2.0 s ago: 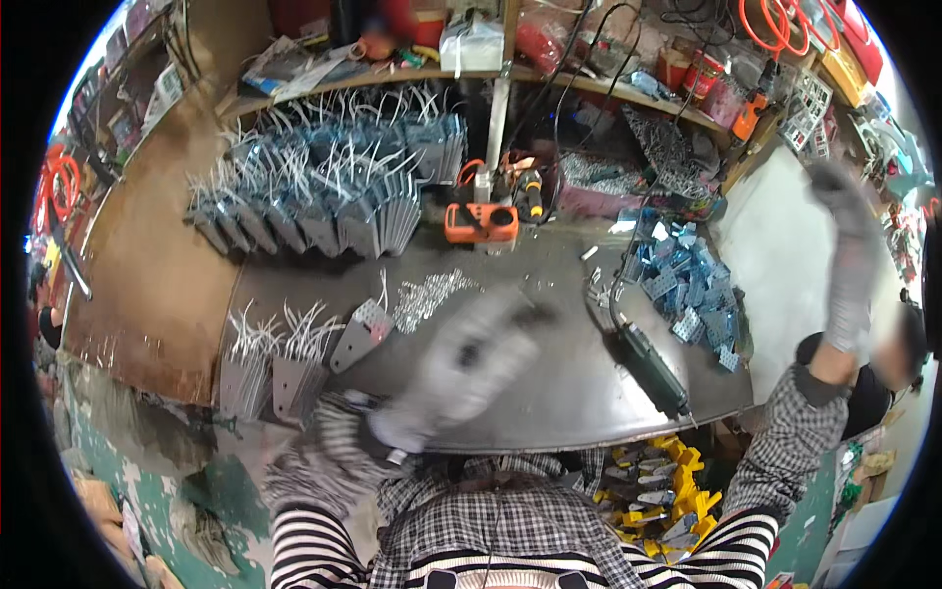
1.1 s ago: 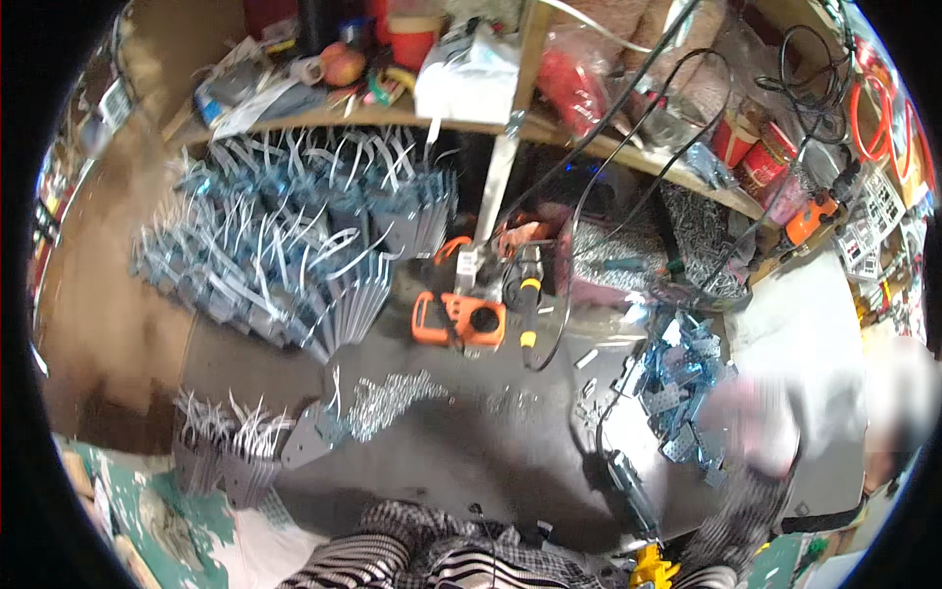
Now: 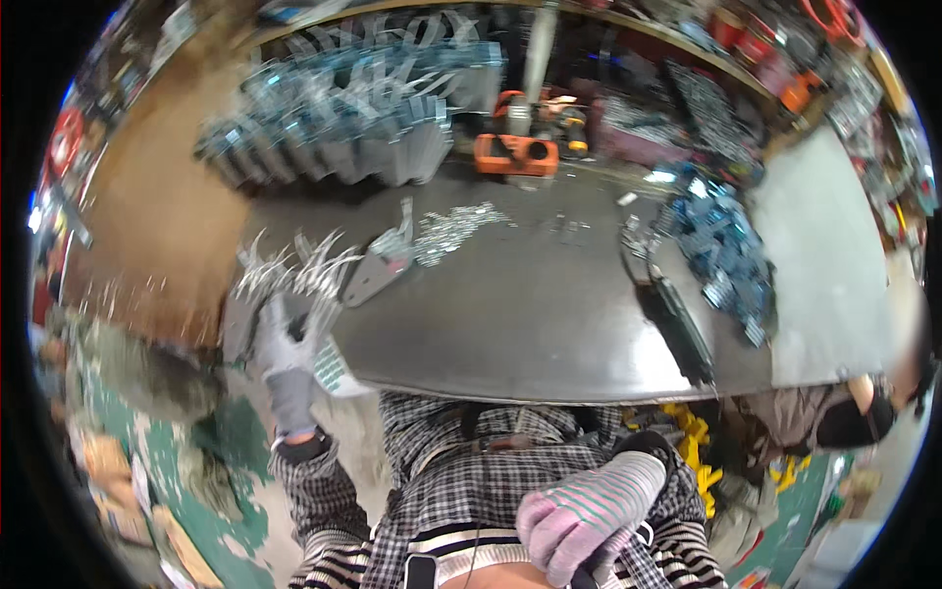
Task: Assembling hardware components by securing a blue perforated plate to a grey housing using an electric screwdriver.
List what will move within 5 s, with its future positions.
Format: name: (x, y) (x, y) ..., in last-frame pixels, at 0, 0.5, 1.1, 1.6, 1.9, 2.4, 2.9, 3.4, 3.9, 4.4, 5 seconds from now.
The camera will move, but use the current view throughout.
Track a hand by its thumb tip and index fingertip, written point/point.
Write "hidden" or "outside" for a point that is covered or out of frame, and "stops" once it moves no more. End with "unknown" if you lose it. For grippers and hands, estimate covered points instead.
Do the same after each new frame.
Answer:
grey triangular housing with white wires: hidden (255, 304) (540, 313) (540, 315) (544, 314) (541, 315) (555, 326) (543, 318) stops
blue perforated plate: hidden hidden hidden hidden (732, 279) (726, 220) (622, 233) (579, 258) (563, 230) stops
left hand: (314, 316)/(281, 291) (278, 304)/(254, 279) (525, 300)/(549, 293) (525, 301)/(551, 296) (527, 301)/(553, 296) (527, 303)/(553, 296) (548, 318)/(542, 314) (555, 214)/(594, 238) (544, 205)/(574, 209) (555, 227)/(555, 210) (546, 221)/(560, 182)
right hand: (613, 588)/(564, 587) (698, 343)/(685, 331) (727, 300)/(734, 303) (725, 286)/(732, 287) (733, 278)/(738, 275) (721, 216)/(726, 207) (634, 222)/(638, 211) (613, 247)/(617, 228) (716, 251)/(719, 252) (720, 272)/(728, 266) (734, 277)/(737, 273)

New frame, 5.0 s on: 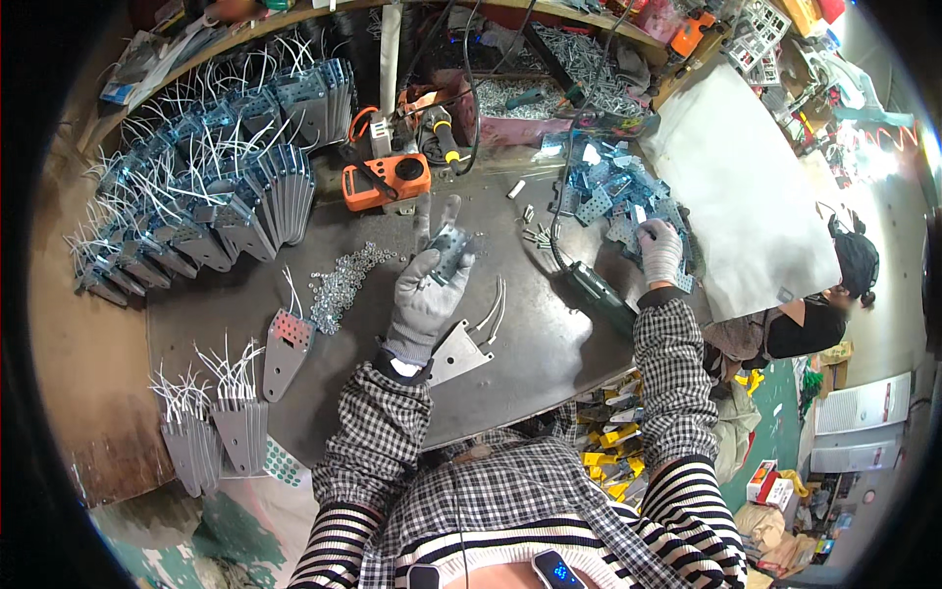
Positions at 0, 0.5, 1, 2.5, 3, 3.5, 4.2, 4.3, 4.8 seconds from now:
blue perforated plate: (446, 252) (449, 252) (450, 258) (437, 252) (432, 255) (457, 261) (417, 228) (420, 228) (426, 227)
blue perforated plate: hidden (656, 223) (498, 235) (459, 244) (473, 207) stops
blue perforated plate: hidden hidden hidden hidden hidden (621, 184) (492, 253) stops
left hand: (428, 256)/(431, 203) (408, 242)/(438, 195) (412, 229)/(430, 202) (420, 226)/(434, 219) (473, 227)/(448, 197) (492, 241)/(487, 218) (447, 216)/(441, 205) (452, 219)/(439, 205) (456, 219)/(433, 199)
right hand: (641, 231)/(644, 225) (648, 221)/(651, 217) (517, 237)/(511, 223) (485, 253)/(476, 239) (595, 176)/(601, 174) (605, 188)/(608, 179) (494, 256)/(494, 245) (486, 259)/(485, 249) (491, 259)/(485, 244)

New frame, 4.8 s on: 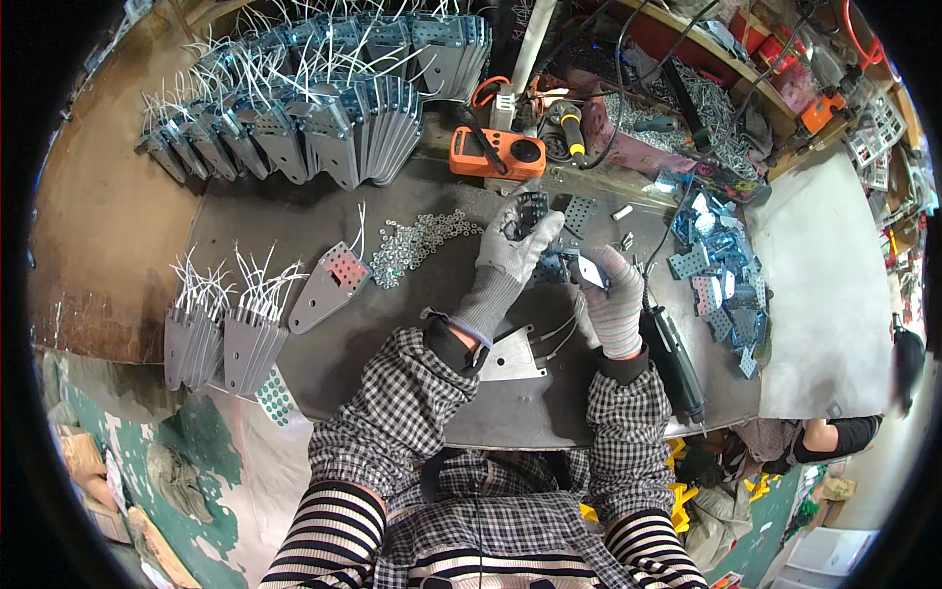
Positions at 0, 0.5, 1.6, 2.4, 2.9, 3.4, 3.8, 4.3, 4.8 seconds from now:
blue perforated plate: (528, 212) (534, 213) (546, 223) (585, 209) stops
blue perforated plate: hidden hidden hidden (740, 322) (763, 320) (623, 255) stops
blue perforated plate: hidden hidden hidden hidden hidden hidden hidden (734, 213) (612, 337)
left hand: (559, 218)/(539, 191) (558, 225)/(534, 182) (549, 230)/(542, 201) (573, 243)/(563, 193) (573, 244)/(568, 205) (564, 244)/(559, 211) (560, 253)/(557, 221) (555, 241)/(547, 213) (510, 566)/(614, 559)
right hand: (581, 272)/(580, 254) (576, 276)/(573, 256) (578, 270)/(579, 256) (730, 328)/(734, 326) (759, 308)/(758, 309) (724, 303)/(733, 295) (755, 358)/(759, 360) (741, 225)/(734, 215) (620, 346)/(616, 333)

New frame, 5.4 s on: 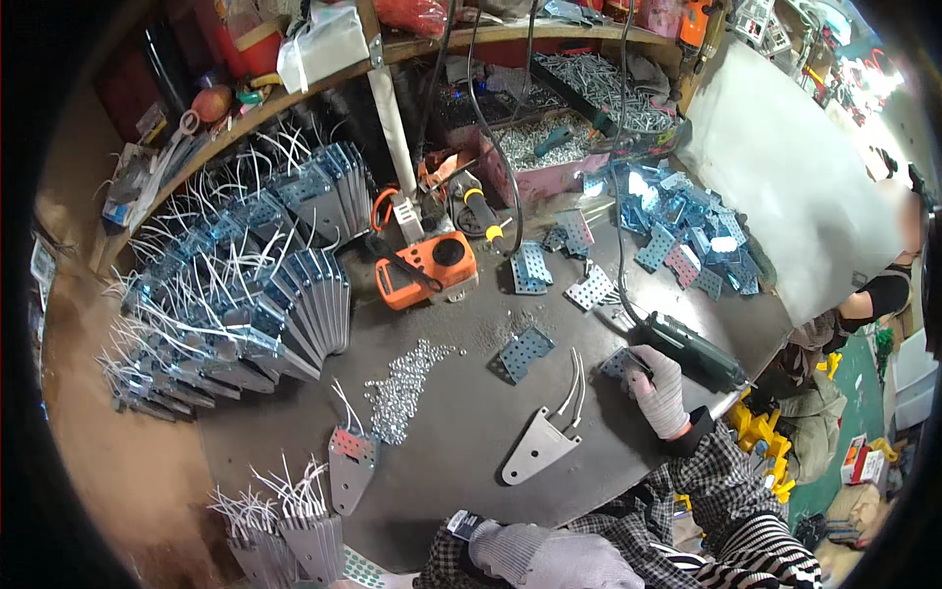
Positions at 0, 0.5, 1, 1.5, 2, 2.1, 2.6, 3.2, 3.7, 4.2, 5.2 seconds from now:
grey triangular housing with white wires: (539, 446) (539, 446) (539, 446) (539, 446) (539, 446) (539, 446) (539, 446) (534, 443) (582, 450) (538, 449) (542, 444)
blue perforated plate: (621, 365) (619, 366) (617, 367) (615, 366) (615, 366) (617, 366) (614, 361) (635, 372) (586, 407) (518, 405) (519, 398)
left hand: outside/(629, 560) outside/(619, 563) outside/(618, 573) outside/(615, 575) outside/(607, 586) outside/(607, 588) (601, 523)/(623, 474) (521, 457)/(515, 415) (573, 454)/(574, 423) (512, 427)/(539, 408) (531, 421)/(543, 405)
right hand: (634, 369)/(625, 358) (631, 373)/(624, 357) (626, 375)/(623, 357) (624, 374)/(619, 357) (625, 376)/(620, 358) (625, 375)/(621, 358) (623, 365)/(621, 348) (644, 364)/(633, 354) (594, 399)/(594, 381) (635, 317)/(631, 300) (649, 337)/(649, 327)

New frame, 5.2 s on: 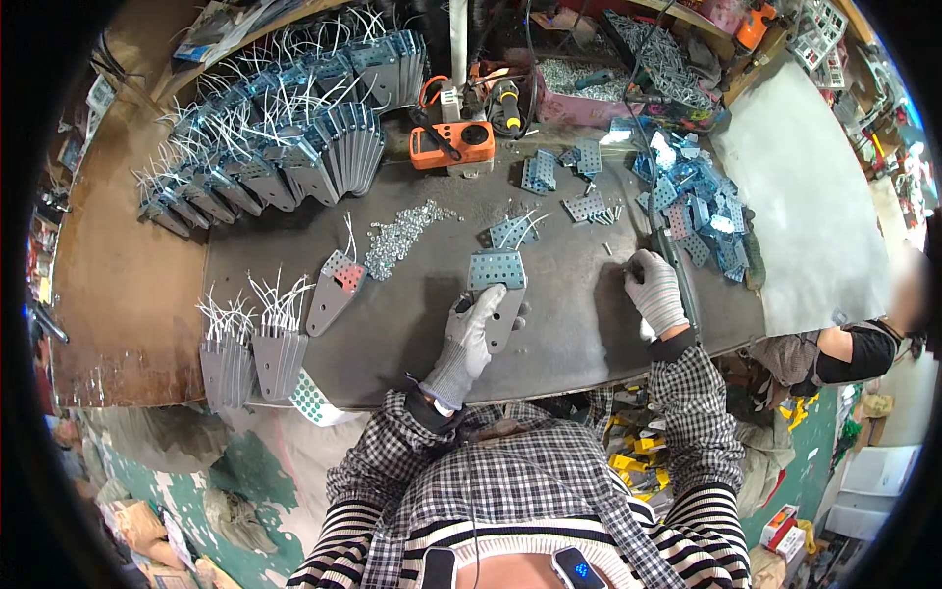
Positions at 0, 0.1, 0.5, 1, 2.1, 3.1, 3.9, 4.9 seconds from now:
grey triangular housing with white wires: (502, 314) (503, 313) (505, 311) (511, 309) (550, 301) (568, 315) (529, 311) (508, 300)
blue perforated plate: (512, 233) (512, 233) (512, 233) (512, 233) (512, 233) (522, 251) (508, 269) (496, 260)
blue perforated plate: (496, 269) (496, 271) (499, 267) (510, 264) (545, 252) (564, 281) hidden (510, 262)
left hand: (499, 290)/(514, 286) (499, 289)/(515, 287) (496, 286)/(515, 283) (500, 282)/(509, 279) (543, 288)/(561, 285) (511, 245)/(510, 225) (485, 266)/(478, 263) (508, 248)/(505, 250)
right hand: (629, 275)/(631, 267) (631, 277)/(633, 267) (602, 249)/(605, 240) (546, 283)/(542, 272) (556, 305)/(547, 252) (575, 310)/(573, 268) (529, 315)/(531, 255) (510, 307)/(524, 260)

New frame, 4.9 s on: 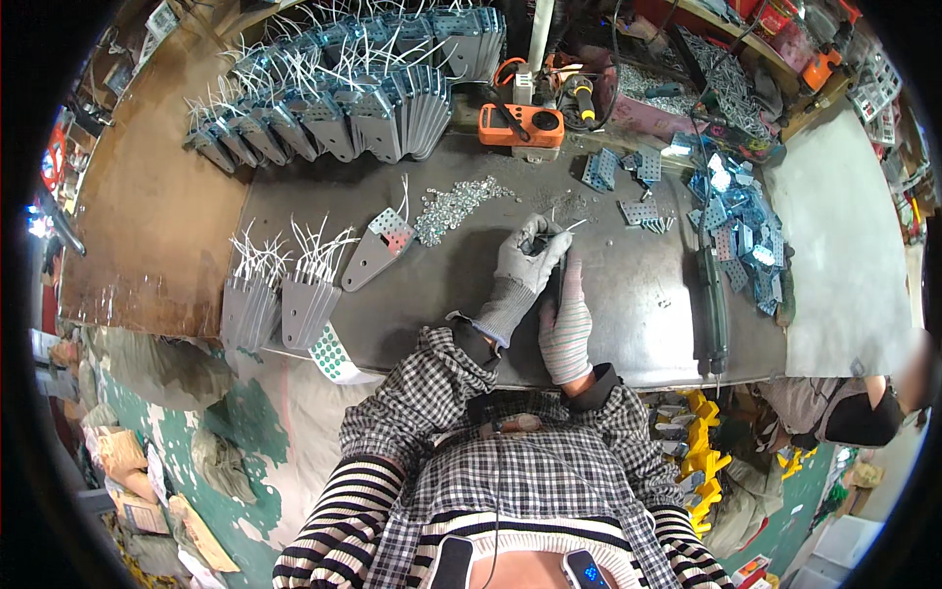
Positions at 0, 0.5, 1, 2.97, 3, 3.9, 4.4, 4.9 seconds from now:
dark green electric screwdriver: (711, 311) (711, 311) (711, 311) (674, 269) stops
left hand: (563, 236)/(560, 239) (519, 202)/(518, 199) (537, 262)/(542, 257) (544, 270)/(552, 255) (544, 270)/(552, 254) (533, 270)/(542, 258) (543, 274)/(548, 257) (559, 282)/(553, 259)
right hand: (555, 295)/(577, 251) (559, 301)/(578, 252) (552, 298)/(576, 254) (690, 248)/(681, 239) (689, 248)/(681, 239) (684, 248)/(675, 243) (682, 252)/(675, 246) (683, 256)/(676, 244)

